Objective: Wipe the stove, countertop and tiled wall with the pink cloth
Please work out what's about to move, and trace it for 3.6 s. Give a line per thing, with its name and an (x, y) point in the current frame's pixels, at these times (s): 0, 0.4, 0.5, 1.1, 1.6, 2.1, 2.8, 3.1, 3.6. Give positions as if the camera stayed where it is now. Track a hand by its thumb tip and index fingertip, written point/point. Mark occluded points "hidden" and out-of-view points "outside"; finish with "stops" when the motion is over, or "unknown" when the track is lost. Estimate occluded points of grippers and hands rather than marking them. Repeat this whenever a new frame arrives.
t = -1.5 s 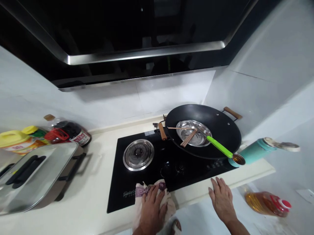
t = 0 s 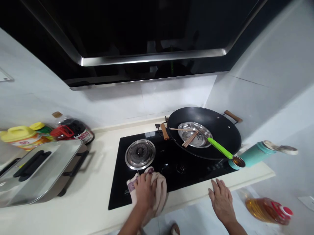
pink cloth with purple pattern: (149, 191) (159, 161) (164, 155) (170, 155) (169, 156) (167, 148) (155, 167) (155, 192) (181, 192)
left hand: (153, 179)/(152, 175) (163, 153)/(164, 151) (171, 148)/(170, 147) (179, 159)/(176, 147) (179, 170)/(176, 149) (177, 148)/(171, 142) (158, 167)/(157, 160) (160, 201)/(161, 187) (197, 210)/(189, 188)

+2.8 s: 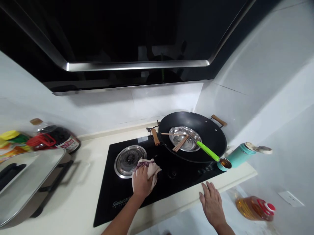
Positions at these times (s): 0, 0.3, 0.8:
pink cloth with purple pattern: (146, 175) (146, 201) (172, 199)
left hand: (149, 174)/(148, 167) (151, 212)/(152, 195) (188, 217)/(180, 194)

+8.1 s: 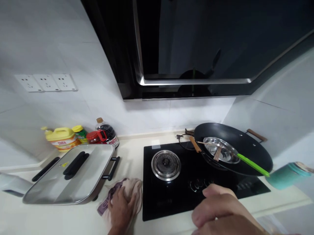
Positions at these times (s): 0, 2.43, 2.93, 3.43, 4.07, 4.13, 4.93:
pink cloth with purple pattern: (123, 199) hidden hidden (154, 226) (168, 197) (166, 197) (166, 195)

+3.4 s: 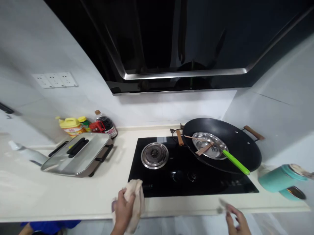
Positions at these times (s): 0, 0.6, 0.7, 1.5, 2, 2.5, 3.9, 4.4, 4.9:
pink cloth with purple pattern: (132, 202) (148, 182) (147, 182) (149, 180) (170, 164) (159, 181) (210, 193) (201, 173) (186, 161)
left hand: (131, 191)/(127, 189) (145, 198)/(150, 188) (143, 199)/(149, 190) (138, 189)/(142, 180) (116, 185)/(118, 179) (118, 185)/(119, 180) unknown
right hand: (218, 209)/(218, 202) (151, 188)/(152, 178) (150, 187)/(151, 177) (147, 184)/(150, 176) (167, 157)/(174, 155) (156, 175)/(161, 168) (209, 188)/(206, 181) (196, 169)/(190, 165) (184, 164)/(176, 157)

